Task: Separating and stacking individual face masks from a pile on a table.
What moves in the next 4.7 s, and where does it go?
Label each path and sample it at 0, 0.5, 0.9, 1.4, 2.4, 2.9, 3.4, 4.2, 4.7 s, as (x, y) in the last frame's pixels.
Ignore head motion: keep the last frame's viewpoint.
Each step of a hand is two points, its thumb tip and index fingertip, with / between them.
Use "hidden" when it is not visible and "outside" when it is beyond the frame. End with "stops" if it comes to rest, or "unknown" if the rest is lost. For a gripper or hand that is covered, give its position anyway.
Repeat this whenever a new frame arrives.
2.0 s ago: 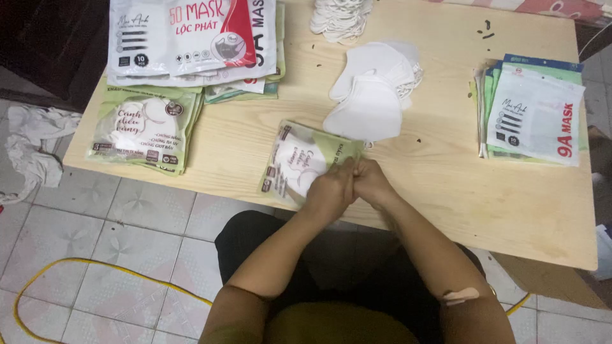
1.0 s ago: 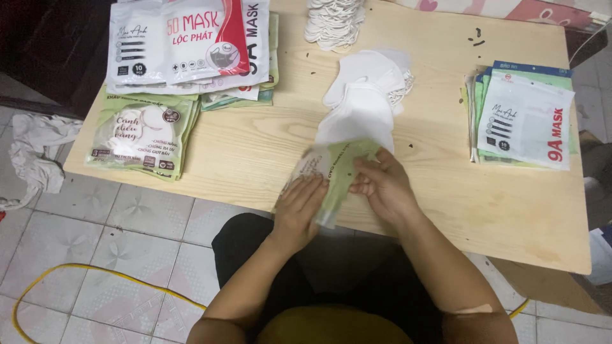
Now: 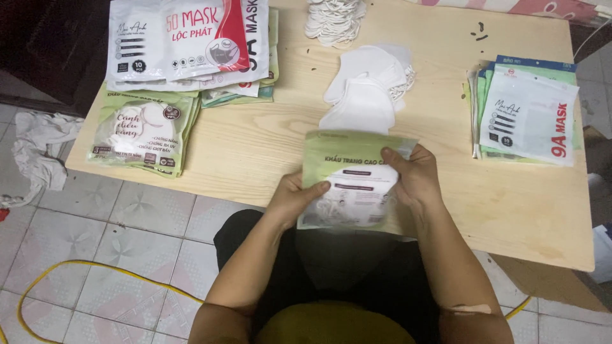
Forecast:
green pouch of masks: (356, 183) (357, 149) (310, 132) (287, 126) (228, 145) stops
small stack of white masks: hidden hidden (436, 170) (436, 170) (358, 162) (318, 127) (311, 104) (341, 154) (332, 143)
white folded face mask: hidden hidden hidden hidden hidden (363, 118) (368, 148) (355, 159) hidden
left hand: (332, 182)/(330, 175) (311, 183)/(309, 172) (322, 192)/(311, 152) (311, 168)/(299, 141) (355, 151)/(361, 146) (307, 122)/(309, 113) (300, 113)/(306, 106) (340, 141)/(350, 137) (325, 131)/(335, 129)
right hand: (381, 148)/(385, 142) (391, 126)/(396, 124) (332, 104)/(343, 108) (355, 118)/(360, 102) (370, 156)/(373, 149) (362, 129)/(377, 109) (388, 140)/(385, 124) (362, 145)/(361, 138) (374, 113)/(385, 98)

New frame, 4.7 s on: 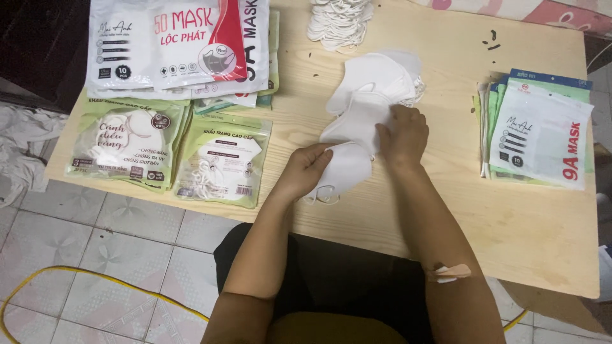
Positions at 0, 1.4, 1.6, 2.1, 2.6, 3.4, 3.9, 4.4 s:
small stack of white masks: (342, 170) (346, 176) (347, 177) (348, 177) (346, 176) (346, 177) (328, 162) (355, 180)
white folded face mask: (358, 120) (360, 175) (358, 177) (366, 181) hidden hidden hidden hidden
white folded face mask: hidden hidden hidden hidden (361, 120) (396, 135) (401, 164) (362, 181)
left hand: (331, 149)/(342, 146) (337, 150)/(349, 152) (342, 153)/(352, 153) (340, 151)/(350, 149) (339, 152)/(348, 150) (338, 155)/(346, 152) (315, 144)/(325, 135) (344, 155)/(354, 153)
right hand: (381, 126)/(394, 109) (385, 154)/(390, 148) (382, 156)/(387, 150) (386, 157)/(390, 149) (382, 138)/(383, 131) (424, 134)/(433, 124) (441, 155)/(449, 141) (384, 162)/(384, 152)

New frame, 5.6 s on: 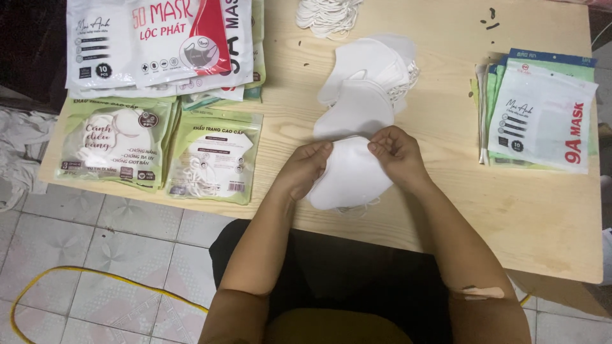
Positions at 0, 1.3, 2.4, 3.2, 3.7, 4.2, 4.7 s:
small stack of white masks: (346, 174) (339, 168) (335, 166) (349, 173) (343, 170) (351, 174) (350, 175)
white folded face mask: (356, 111) (369, 119) (390, 157) hidden hidden hidden hidden
white folded face mask: hidden hidden hidden (397, 133) (416, 121) (357, 170) hidden
left hand: (326, 148)/(334, 153) (324, 148)/(329, 139) (328, 143)/(336, 141) (337, 150)/(341, 154) (329, 145)/(335, 151) (339, 143)/(347, 152) (338, 151)/(342, 154)
right hand: (371, 143)/(374, 140) (406, 118)/(410, 116) (403, 152)/(409, 130) (403, 141)/(425, 113) (445, 113)/(453, 111) (375, 149)/(380, 144) (400, 135)/(419, 118)

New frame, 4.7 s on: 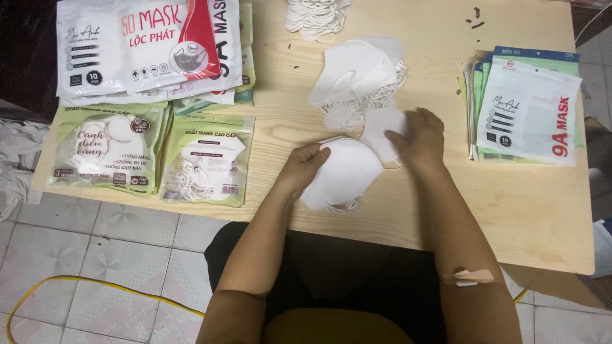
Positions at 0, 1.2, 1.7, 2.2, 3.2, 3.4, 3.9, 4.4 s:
loose pile of white masks: (359, 74) (359, 74) (347, 74) (360, 94) (376, 107) stops
white folded face mask: (385, 132) (343, 159) hidden hidden hidden hidden hidden hidden
white folded face mask: hidden hidden hidden hidden (396, 98) (410, 102) (346, 169) hidden
left hand: (330, 150)/(334, 153) (317, 140)/(329, 139) (335, 150)/(342, 153) (336, 158)/(340, 163) (331, 149)/(337, 154) (326, 148)/(333, 151) (328, 148)/(336, 149) (332, 154)/(336, 160)
right hand: (390, 133)/(408, 116) (363, 145)/(371, 120) (329, 84)/(340, 58) (351, 106)/(382, 67) (408, 115)/(415, 107) (425, 109)/(442, 99) (360, 150)/(365, 147) (396, 121)/(423, 96)

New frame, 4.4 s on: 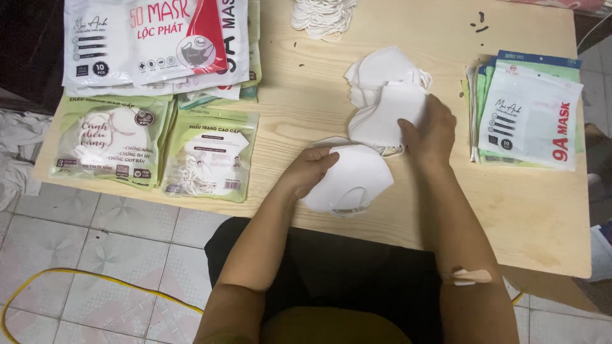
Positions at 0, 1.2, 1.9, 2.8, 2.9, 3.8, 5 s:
white folded face mask: (390, 115) (351, 172) hidden hidden hidden hidden hidden
white folded face mask: hidden (395, 113) (391, 118) (374, 157) (363, 163) hidden hidden
white folded face mask: hidden hidden hidden hidden (395, 110) (391, 117) (349, 175)
right hand: (403, 122)/(431, 97) (372, 151)/(376, 149) (405, 127)/(430, 107) (395, 142)/(399, 133) (382, 148)/(384, 138) (410, 127)/(430, 111) (374, 140)/(379, 136)

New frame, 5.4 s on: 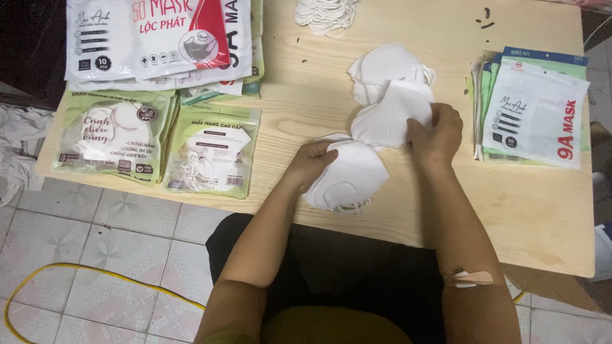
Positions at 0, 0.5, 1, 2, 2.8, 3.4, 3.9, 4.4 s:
white folded face mask: (393, 114) (371, 159) (350, 168) hidden hidden hidden hidden hidden
white folded face mask: hidden hidden (396, 109) (402, 109) (356, 169) hidden hidden hidden
white folded face mask: hidden hidden hidden hidden (397, 108) (393, 113) (410, 112) (361, 160)
right hand: (412, 123)/(430, 110) (391, 143)/(395, 136) (367, 156)/(373, 155) (435, 108)/(442, 108) (392, 128)/(395, 130) (409, 124)/(433, 106) (433, 108)/(443, 106) (374, 141)/(381, 135)

